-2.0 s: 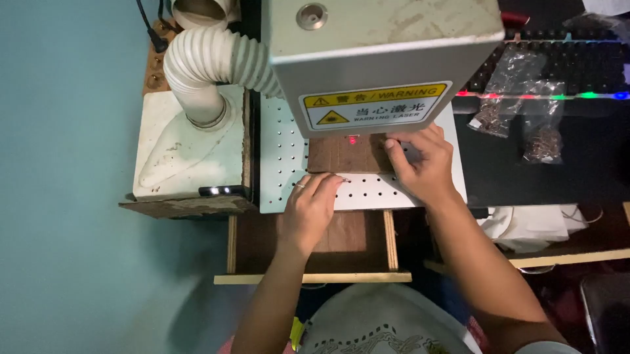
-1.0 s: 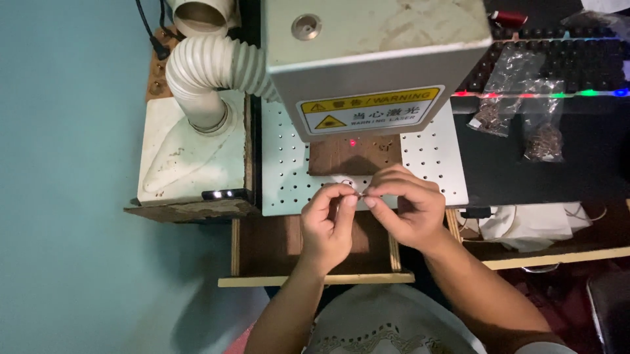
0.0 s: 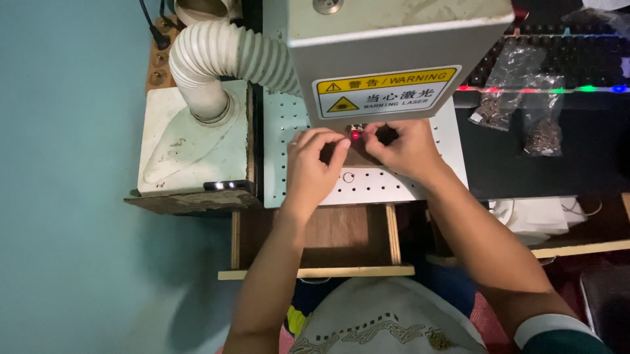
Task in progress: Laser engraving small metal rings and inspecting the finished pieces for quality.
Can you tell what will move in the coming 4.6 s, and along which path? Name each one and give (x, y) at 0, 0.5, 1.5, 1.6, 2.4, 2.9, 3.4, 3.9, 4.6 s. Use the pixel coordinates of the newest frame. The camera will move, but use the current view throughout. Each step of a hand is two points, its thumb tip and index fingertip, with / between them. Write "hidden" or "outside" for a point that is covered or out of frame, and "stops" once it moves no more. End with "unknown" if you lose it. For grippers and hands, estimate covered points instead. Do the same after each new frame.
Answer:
left hand: (348, 142)/(343, 139) (350, 132)/(352, 128) (351, 129)/(343, 106) (351, 132)/(342, 107) (350, 127)/(348, 108) (337, 173)/(308, 135) stops
right hand: (367, 131)/(368, 131) (361, 128)/(360, 123) (361, 126)/(366, 120) (359, 126)/(365, 119) (358, 127)/(362, 121) (386, 175)/(394, 136) (390, 170)/(395, 134) stops

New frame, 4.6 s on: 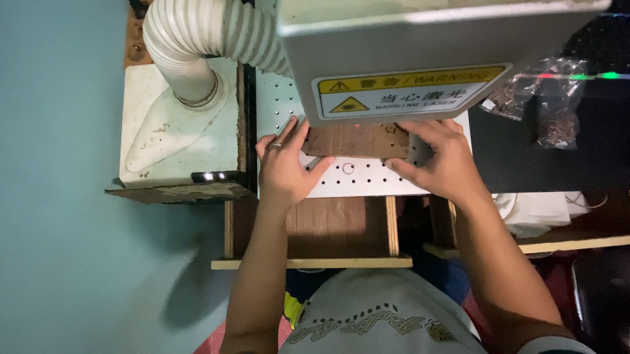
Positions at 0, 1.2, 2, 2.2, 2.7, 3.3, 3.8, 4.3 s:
right hand: (393, 163)/(400, 127) (395, 165)/(403, 130) (394, 168)/(404, 128) (390, 170)/(402, 126) (389, 169)/(404, 123) (396, 143)/(408, 107) (360, 119)/(360, 114) (383, 89)/(389, 92)

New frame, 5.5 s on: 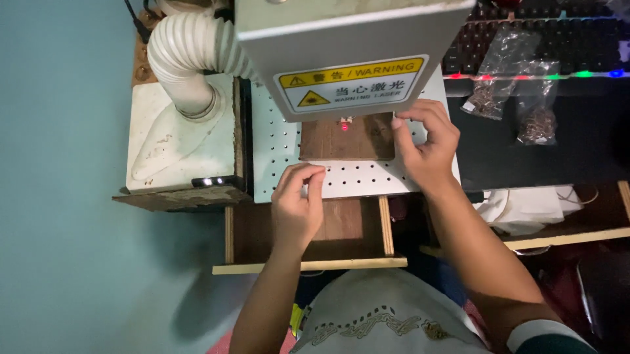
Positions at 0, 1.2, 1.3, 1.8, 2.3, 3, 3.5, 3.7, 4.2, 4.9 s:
small metal ring: (326, 169) (357, 194) (357, 192) (346, 146) (344, 126) stops
left hand: (319, 171)/(323, 168) (362, 202)/(353, 190) (360, 199)/(350, 192) (340, 151)/(335, 146) (334, 129)/(333, 121) (335, 125)/(337, 117) (321, 144)/(306, 125) (328, 169)/(293, 117) (323, 168)/(297, 129) (324, 167)/(296, 130)
right hand: (397, 116)/(397, 116) (362, 192)/(369, 184) (362, 188)/(368, 183) (355, 146)/(351, 144) (353, 127)/(354, 121) (349, 124)/(345, 119) (370, 135)/(380, 117) (376, 171)/(389, 123) (377, 165)/(385, 126) (378, 166)/(385, 129)

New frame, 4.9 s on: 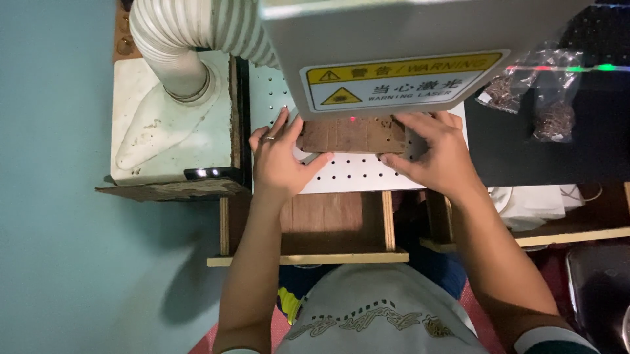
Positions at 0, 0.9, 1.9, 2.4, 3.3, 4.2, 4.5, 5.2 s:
clear plastic bag: (514, 76) (514, 76) (514, 76) (514, 76) (514, 76) (538, 72) (395, 164) (364, 171)
bunch of small metal rings: (501, 90) (501, 90) (501, 90) (501, 90) (501, 90) (531, 94) (405, 188) (386, 178)
left hand: (328, 159)/(300, 117) (329, 160)/(297, 117) (330, 160)/(304, 109) (328, 159)/(317, 119) (329, 158)/(319, 118) (298, 159)/(297, 156) (417, 220)/(404, 167) (312, 162)/(324, 145)
right hand: (388, 160)/(397, 120) (390, 162)/(399, 119) (393, 148)/(407, 105) (362, 109)/(363, 99) (404, 54)/(407, 41) (531, 98)/(559, 94) (422, 187)/(446, 153) (399, 190)/(405, 165)

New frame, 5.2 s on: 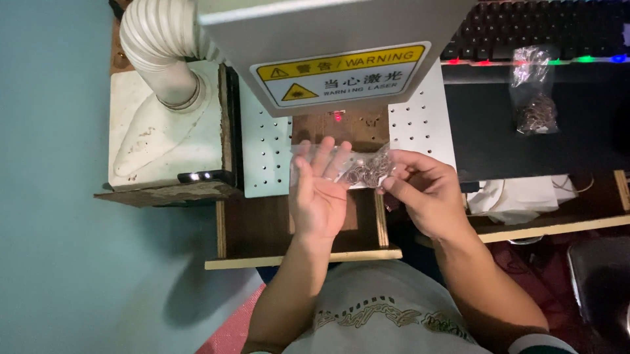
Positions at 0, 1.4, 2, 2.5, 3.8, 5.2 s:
clear plastic bag: (346, 166) (353, 154) (353, 157) (355, 167) (428, 114) (421, 109)
bunch of small metal rings: (368, 172) (347, 165) (346, 171) (345, 176) (357, 188) (352, 194)
left hand: (297, 160)/(308, 143) (309, 159)/(320, 144) (312, 158)/(326, 145) (311, 158)/(331, 148) (351, 160)/(374, 157) (340, 159)/(364, 172)
right hand: (382, 183)/(387, 159) (395, 151)/(387, 134) (376, 152)/(374, 146) (369, 164)/(380, 157) (369, 203)/(362, 185) (421, 113)/(417, 109)

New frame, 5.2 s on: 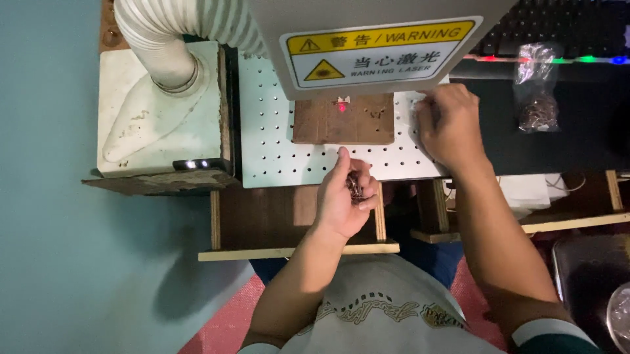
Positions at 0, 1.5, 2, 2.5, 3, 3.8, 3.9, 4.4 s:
clear plastic bag: (425, 102) (417, 187) (414, 189) (490, 95) (493, 107) stops
bunch of small metal rings: (354, 187) (368, 200) (364, 198) (319, 173) (317, 167) (349, 155) (353, 154) (373, 147)
left hand: (343, 151)/(367, 165) (408, 202)/(406, 187) (404, 200)/(405, 188) (303, 141)/(325, 156) (311, 142)/(318, 156) (385, 170)/(366, 164) (385, 166)/(369, 163) (374, 167)/(375, 162)
right hand: (425, 106)/(422, 102) (443, 166)/(419, 166) (447, 182)/(426, 171) (523, 65)/(535, 49) (390, 152)/(392, 119) (387, 147)/(393, 120) (388, 145)/(392, 119) (398, 132)/(403, 116)

